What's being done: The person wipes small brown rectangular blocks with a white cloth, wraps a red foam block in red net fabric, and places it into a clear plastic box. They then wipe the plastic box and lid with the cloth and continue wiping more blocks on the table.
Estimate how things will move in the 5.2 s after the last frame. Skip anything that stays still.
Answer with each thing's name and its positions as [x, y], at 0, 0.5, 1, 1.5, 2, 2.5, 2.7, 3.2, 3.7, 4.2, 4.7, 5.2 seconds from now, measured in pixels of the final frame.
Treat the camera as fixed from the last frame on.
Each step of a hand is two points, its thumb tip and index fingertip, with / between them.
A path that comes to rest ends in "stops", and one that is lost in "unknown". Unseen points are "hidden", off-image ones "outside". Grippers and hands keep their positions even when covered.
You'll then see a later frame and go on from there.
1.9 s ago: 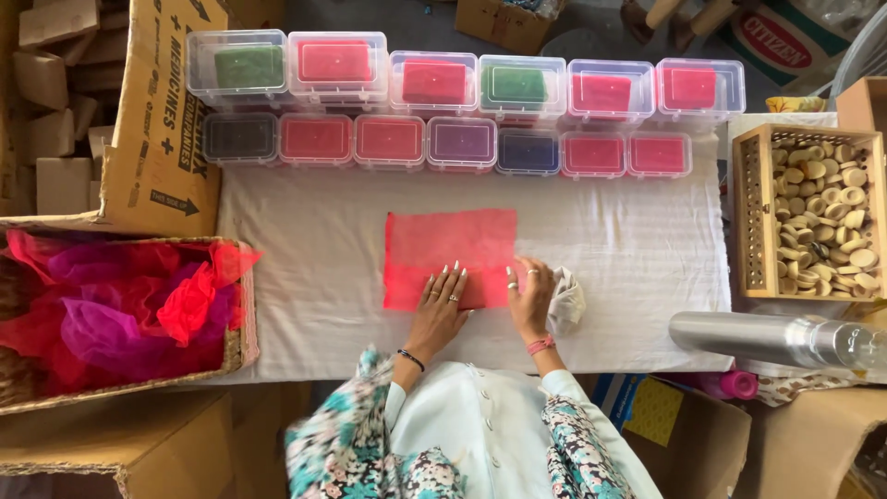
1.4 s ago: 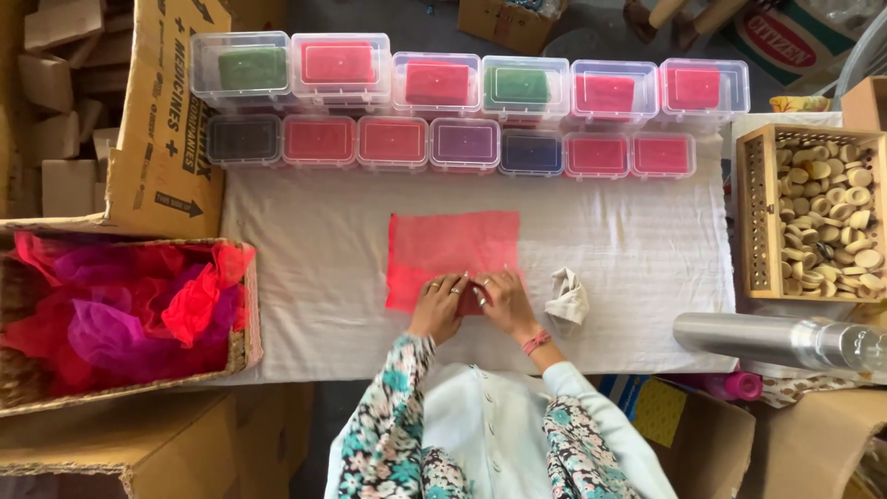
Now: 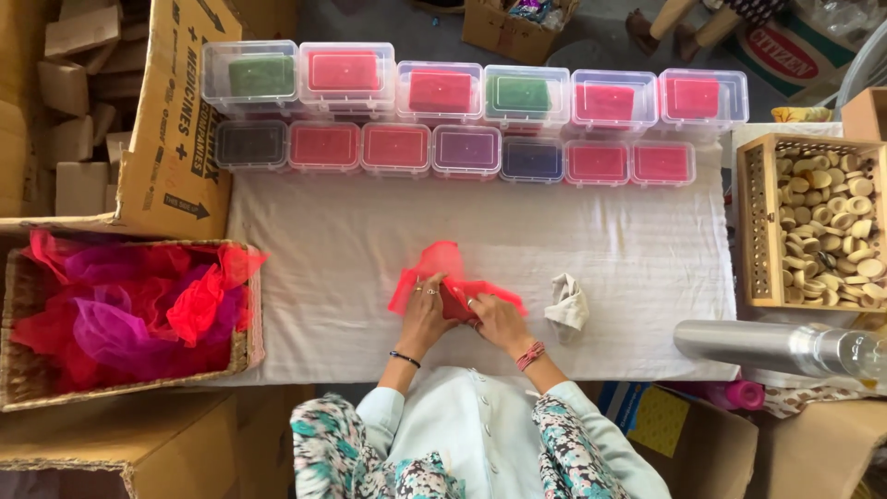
red net fabric: [449, 286] [458, 297] [456, 303] [457, 303] [455, 303] [454, 305] [455, 310] [471, 301] [470, 292] [469, 304] [458, 301] [452, 285]
small rectangular block: [455, 302] [455, 305] [454, 305] [457, 306] [455, 306] [453, 308] [455, 312] [471, 302] [470, 292] [469, 304] [469, 306] [464, 295]
left hand: [460, 322]/[445, 275] [444, 306]/[451, 291] [429, 325]/[428, 316] [424, 330]/[437, 312] [444, 320]/[445, 304] [441, 331]/[448, 299] [443, 335]/[450, 307] [459, 302]/[459, 291] [445, 288]/[453, 280] [435, 291]/[441, 278] [397, 280]/[396, 269] [448, 280]/[451, 272]
right hand: [468, 324]/[468, 302] [468, 327]/[458, 296] [465, 326]/[456, 293] [468, 326]/[457, 291] [468, 327]/[455, 295] [467, 328]/[455, 296] [471, 332]/[460, 303] [490, 313]/[488, 292] [492, 293]/[493, 289] [492, 309]/[492, 300] [483, 335]/[487, 309] [468, 326]/[479, 303]

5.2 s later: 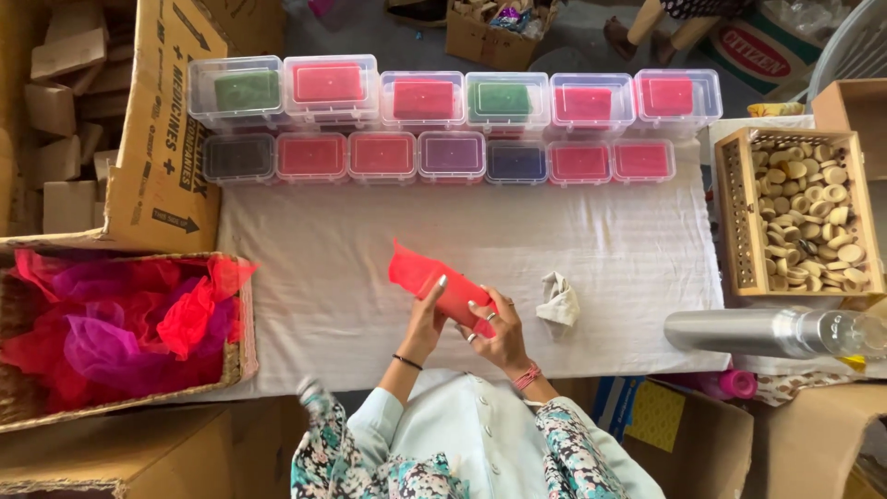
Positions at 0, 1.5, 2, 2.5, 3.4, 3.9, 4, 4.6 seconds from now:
red net fabric: [445, 287] [442, 299] [448, 302] [452, 304] [447, 298] [446, 297] [447, 300] [460, 324]
small rectangular block: [457, 297] [449, 303] [451, 303] [452, 304] [447, 298] [446, 297] [447, 300] [455, 328]
left hand: [441, 282]/[443, 274] [405, 278]/[420, 276] [426, 294]/[432, 287] [443, 299]/[443, 287] [438, 302]/[442, 290] [441, 305]/[436, 268] [441, 309]/[436, 273] [454, 341]/[439, 313]
right hand: [462, 327]/[472, 303] [456, 332]/[466, 311] [452, 331]/[457, 307] [434, 317]/[448, 287] [456, 306]/[456, 302] [462, 307]/[464, 301] [462, 310]/[464, 303] [469, 322]/[471, 312]

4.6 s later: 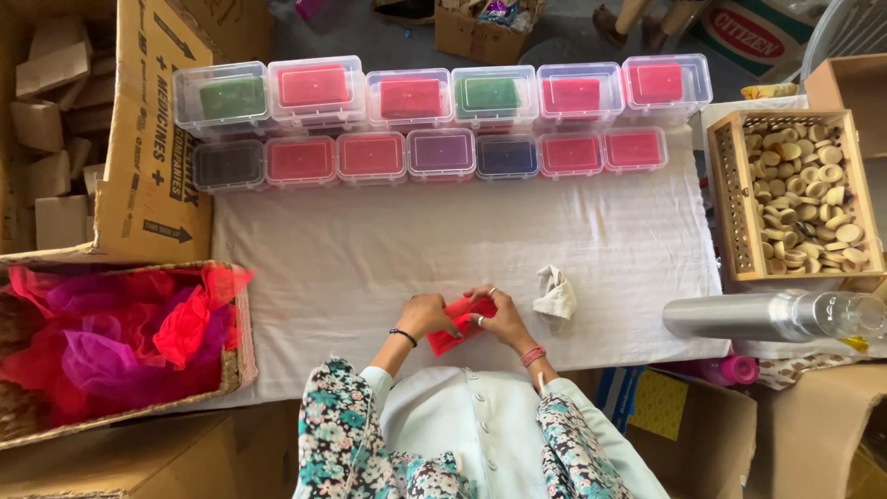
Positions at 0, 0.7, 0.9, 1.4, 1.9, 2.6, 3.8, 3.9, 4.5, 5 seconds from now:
red net fabric: [462, 322] [464, 325] [465, 324] [462, 333] [454, 317] [462, 309] [471, 297] [472, 296] [479, 279] [480, 283]
small rectangular block: [456, 326] [450, 330] [447, 331] [439, 337] [441, 321] [455, 313] [471, 300] [472, 299] [479, 279] [480, 283]
left hand: [456, 339]/[440, 311] [449, 334]/[456, 308] [443, 336]/[459, 303] [440, 345]/[459, 306] [437, 330]/[450, 295] [457, 322]/[460, 287] [466, 295]/[461, 276] [464, 294]/[460, 276] [463, 280]/[444, 267] [465, 289]/[465, 281]
right hand: [470, 319]/[471, 308] [502, 312]/[495, 290] [513, 308]/[500, 301] [513, 269]/[491, 276] [482, 303]/[475, 292] [495, 290]/[497, 275] [476, 309]/[471, 302] [476, 316]/[468, 303] [501, 289]/[500, 271] [510, 285]/[503, 277]

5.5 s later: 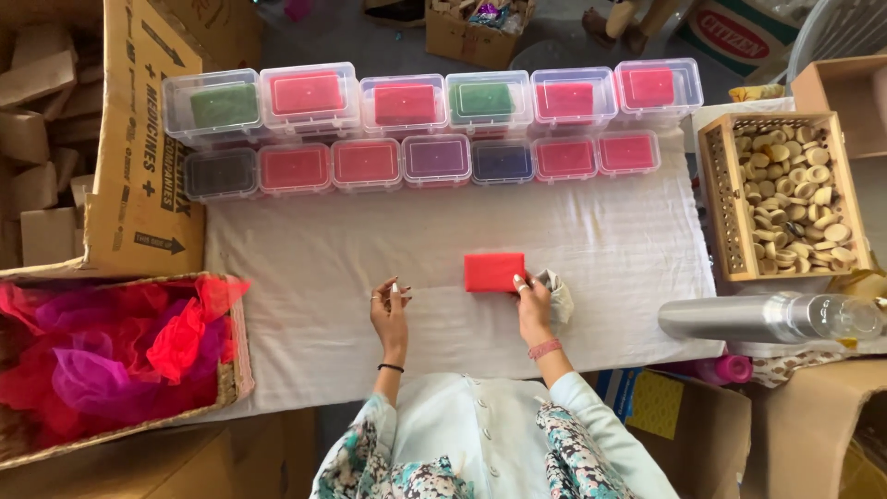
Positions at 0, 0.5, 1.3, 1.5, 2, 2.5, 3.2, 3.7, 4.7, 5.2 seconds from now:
white wiping cloth: [557, 297] [557, 297] [538, 296] [543, 302] [558, 296] [564, 293] [558, 333] [519, 352] [508, 365] [542, 302]
clear plastic box with hinged lid: hidden hidden hidden hidden hidden hidden outside outside [245, 407] [469, 306]
left hand: [395, 288]/[396, 280] [402, 299]/[390, 283] [426, 328]/[410, 305] [436, 347]/[419, 320] outside outside outside outside unknown
right hand: [519, 276]/[516, 268] [509, 270]/[513, 265] [523, 326]/[528, 297] [527, 330]/[530, 302] [542, 316]/[545, 290] [549, 310]/[554, 288] [542, 335]/[551, 318] [501, 355]/[516, 337] [512, 377]/[509, 352] [548, 321]/[546, 292]

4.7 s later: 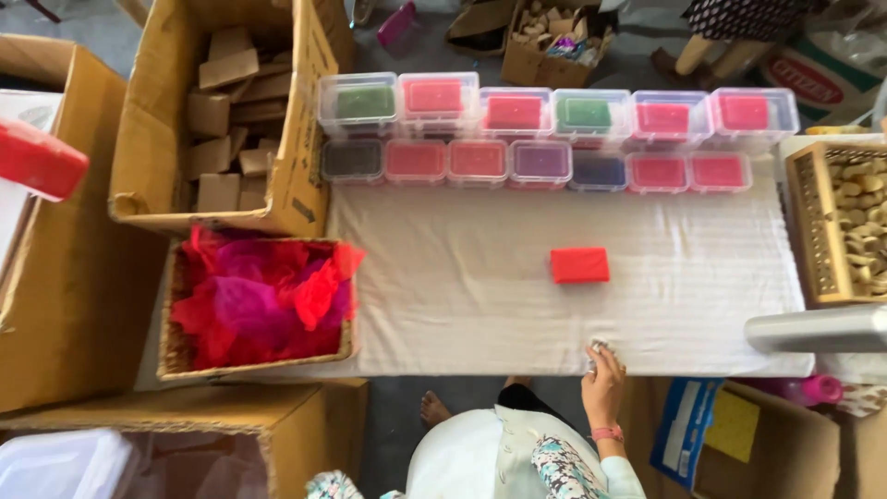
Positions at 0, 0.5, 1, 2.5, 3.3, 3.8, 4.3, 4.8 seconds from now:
white wiping cloth: [597, 353] [642, 281] [599, 300] [620, 281] [590, 291] [586, 277] [603, 264] [627, 233]
clear plastic box with hinged lid: [370, 363] [577, 283] [592, 290] [584, 286] [569, 267] [559, 255] [568, 249] [575, 232]
right hand: [596, 369]/[594, 344] [652, 302]/[648, 277] [605, 326]/[593, 284] [636, 279]/[625, 280] [613, 297]/[597, 291] [585, 300]/[586, 270] [616, 281]/[609, 260] [603, 263]/[597, 229]

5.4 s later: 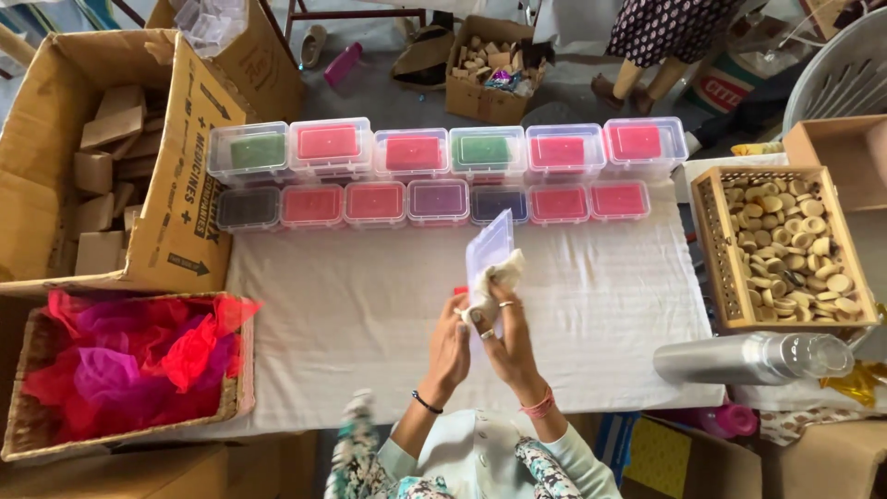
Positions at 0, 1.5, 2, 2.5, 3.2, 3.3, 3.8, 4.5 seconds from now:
white wiping cloth: [492, 288] [469, 288] [516, 291] [499, 296] [465, 291] [462, 282] [496, 284] [484, 336]
clear plastic box with hinged lid: [489, 261] [455, 288] [455, 287] [453, 295] [443, 279] [442, 277] [458, 300] [435, 272]
left hand: [462, 318]/[478, 299] [394, 302]/[430, 297] [427, 302]/[458, 296] [424, 310]/[452, 303] [398, 297]/[433, 279] [398, 296]/[430, 281] [436, 325]/[458, 320] [443, 309]/[436, 276]
right hand: [476, 311]/[489, 280] [457, 352]/[442, 321] [480, 316]/[473, 293] [482, 314]/[485, 299] [463, 338]/[453, 311] [465, 336]/[458, 302] [508, 286]/[505, 275] [478, 316]/[477, 294]

